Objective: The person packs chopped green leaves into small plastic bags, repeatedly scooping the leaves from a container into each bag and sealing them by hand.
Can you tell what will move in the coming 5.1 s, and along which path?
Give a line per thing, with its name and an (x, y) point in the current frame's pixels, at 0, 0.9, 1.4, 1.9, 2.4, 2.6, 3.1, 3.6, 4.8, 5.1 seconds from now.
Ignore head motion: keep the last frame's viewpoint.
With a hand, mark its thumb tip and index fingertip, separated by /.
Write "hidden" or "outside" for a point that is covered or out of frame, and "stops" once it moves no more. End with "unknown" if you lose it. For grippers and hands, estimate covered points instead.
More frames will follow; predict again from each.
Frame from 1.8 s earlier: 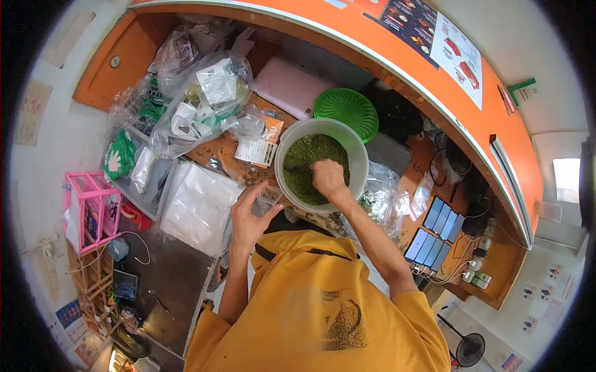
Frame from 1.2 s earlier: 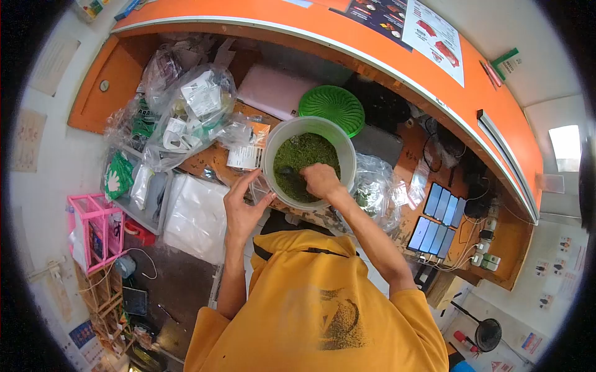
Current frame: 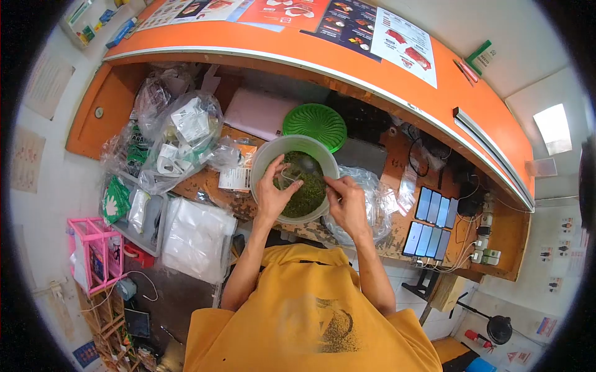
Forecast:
small clear zip bag: (288, 176) (303, 186) (324, 191) (345, 196) (380, 219) (383, 222) hidden hidden hidden hidden
small clear zip bag: hidden hidden hidden hidden hidden hidden (388, 195) (407, 198) (341, 205) (343, 205)
left hand: (300, 183)/(282, 155) (296, 166)/(301, 166) (322, 171)/(325, 171) (346, 182)/(346, 183) (381, 211)/(379, 210) (383, 213)/(380, 212) (362, 208)/(356, 194) (387, 205)/(388, 189) (343, 209)/(340, 209) (341, 210)/(341, 211)
right hand: (331, 190)/(328, 179) (315, 175)/(315, 168) (331, 175)/(334, 163) (355, 195)/(361, 186) (386, 221)/(391, 212) (389, 227)/(393, 217) (391, 198)/(393, 195) (415, 198)/(414, 194) (354, 210)/(355, 201) (352, 213)/(357, 199)

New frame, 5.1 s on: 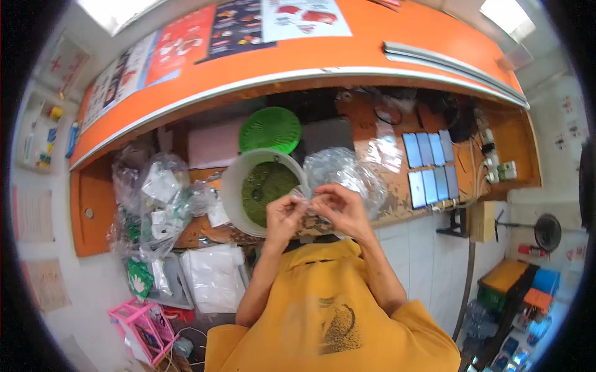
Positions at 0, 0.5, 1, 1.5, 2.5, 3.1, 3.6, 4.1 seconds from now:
black long-handled spoon: (264, 182) (264, 182) (264, 182) (264, 182) (261, 188) (275, 205) (286, 179) (282, 172)
small clear zip bag: (305, 201) (312, 200) (289, 201) (271, 214) (231, 252) (221, 242) (245, 199) (248, 195)
left hand: (308, 207)/(308, 207) (312, 204)/(309, 205) (282, 195)/(268, 176) (257, 206)/(237, 181) (241, 251)/(222, 239) (233, 240)/(212, 226) (255, 204)/(236, 189) (258, 196)/(240, 182)
right hand: (317, 205)/(316, 189) (317, 198)/(313, 189) (306, 190)/(306, 187) (289, 213)/(284, 204) (274, 181)/(274, 178) (285, 202)/(285, 201) (298, 186)/(298, 184) (293, 186)/(291, 179)

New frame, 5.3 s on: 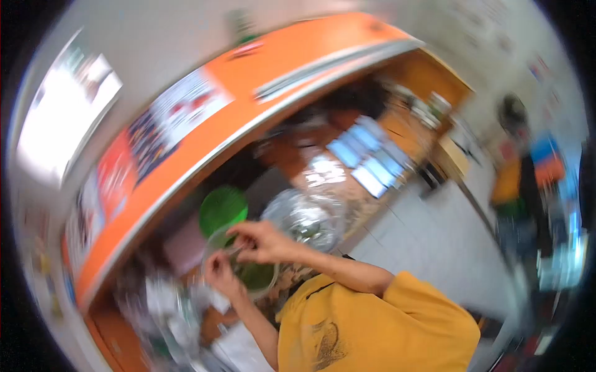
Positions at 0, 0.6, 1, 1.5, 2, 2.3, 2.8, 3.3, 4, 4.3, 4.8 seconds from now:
small clear zip bag: (233, 255) (417, 234) (424, 231) (334, 221) (299, 226) hidden hidden hidden hidden hidden hidden
small clear zip bag: hidden hidden hidden hidden hidden (316, 177) (308, 210) (300, 228) (297, 238) (277, 261) (243, 294)
left hand: (222, 254)/(220, 253) (412, 222)/(411, 218) (420, 227)/(421, 218) (334, 225)/(326, 216) (290, 223)/(280, 215) (302, 231)/(290, 226) (299, 212)/(299, 210) (296, 224)/(297, 227) (294, 242)/(292, 242) (275, 260)/(275, 264) (248, 301)/(250, 309)
right hand: (242, 252)/(231, 234) (427, 248)/(431, 246) (429, 242)/(433, 239) (341, 226)/(340, 213) (340, 191)/(339, 187) (317, 182)/(315, 175) (312, 199)/(308, 204) (308, 229)/(306, 219) (297, 240)/(295, 238) (275, 258)/(271, 251) (239, 295)/(236, 293)

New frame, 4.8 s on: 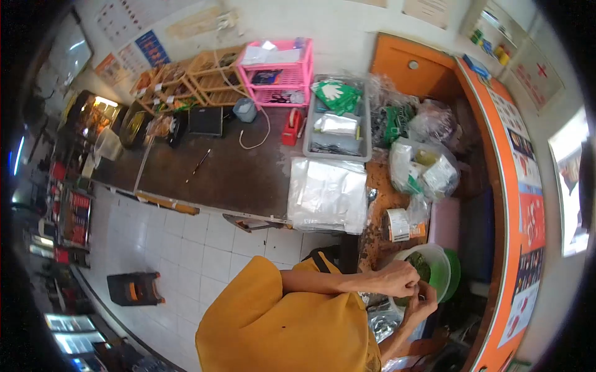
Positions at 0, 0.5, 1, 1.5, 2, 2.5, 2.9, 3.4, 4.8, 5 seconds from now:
black long-handled spoon: (412, 279) (412, 279) (412, 279) (412, 279) (412, 279) (412, 279) (414, 271) (397, 289) hidden hidden
small clear zip bag: (418, 290) (385, 269) (296, 247) (213, 217) (234, 225) (338, 270) (382, 270) (408, 244) (439, 295) (443, 309)
left hand: (411, 288)/(404, 283) (378, 261)/(379, 256) (288, 238)/(290, 212) (213, 231)/(216, 206) (230, 236)/(237, 214) (337, 282)/(350, 265) (379, 283)/(393, 265) (404, 254)/(417, 239) (442, 291)/(448, 281) (449, 302)/(449, 300)
right hand: (419, 284)/(421, 282) (393, 270)/(401, 271) (300, 258)/(305, 249) (211, 223)/(209, 215) (228, 229)/(230, 220) (402, 319)/(408, 317) (413, 282)/(415, 282) (401, 297)/(402, 293) (439, 302)/(445, 301) (442, 318)/(448, 319)

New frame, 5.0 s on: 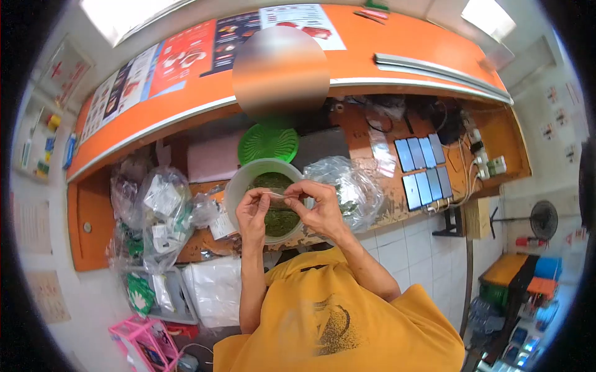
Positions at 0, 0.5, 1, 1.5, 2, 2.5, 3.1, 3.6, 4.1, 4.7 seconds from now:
small clear zip bag: (277, 203) (330, 207) hidden hidden hidden hidden hidden hidden hidden hidden
small clear zip bag: hidden hidden hidden (383, 167) (362, 190) (327, 198) (320, 208) (305, 218) (292, 231) (262, 257)
left hand: (268, 195)/(268, 191) (321, 202)/(320, 201) (355, 196)/(347, 176) (327, 219)/(316, 204) (360, 183)/(359, 183) (326, 199)/(324, 201) (312, 212)/(305, 217) (300, 210)/(290, 188) (294, 227)/(277, 197) (274, 260)/(256, 247)
right hand: (290, 201)/(289, 191) (333, 207)/(337, 189) (394, 193)/(395, 189) (390, 169)/(389, 169) (367, 181)/(368, 179) (337, 205)/(336, 189) (329, 207)/(332, 193) (314, 217)/(310, 210) (305, 234)/(298, 221) (270, 213)/(272, 208)

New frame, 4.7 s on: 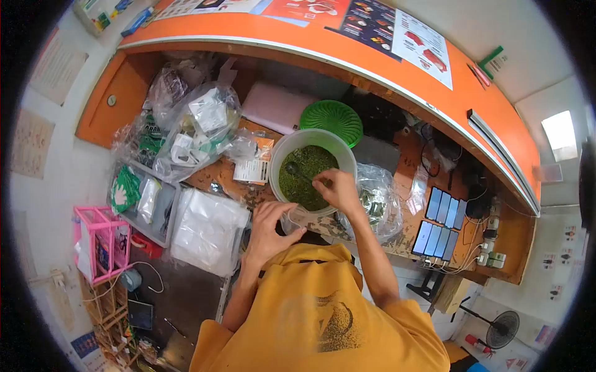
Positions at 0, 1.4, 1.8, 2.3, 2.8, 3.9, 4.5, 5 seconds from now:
black long-handled spoon: (305, 177) (333, 173) (333, 184) (299, 151) stops
small clear zip bag: (292, 221) (301, 174) (309, 168) (324, 173) (350, 184) hidden hidden hidden
small clear zip bag: hidden hidden hidden hidden hidden (416, 204) (399, 205) (367, 200)
left hand: (302, 230)/(292, 208) (310, 181)/(300, 160) (316, 176)/(307, 158) (323, 171)/(321, 154) (342, 174)/(342, 173) (372, 213)/(371, 198) (397, 196)/(396, 196) (369, 195)/(366, 196)
right hand: (316, 185)/(319, 181) (347, 187)/(346, 179) (346, 183)/(348, 171) (336, 175)/(338, 170) (356, 180)/(363, 167) (421, 207)/(421, 206) (410, 202)/(412, 203) (375, 202)/(379, 191)

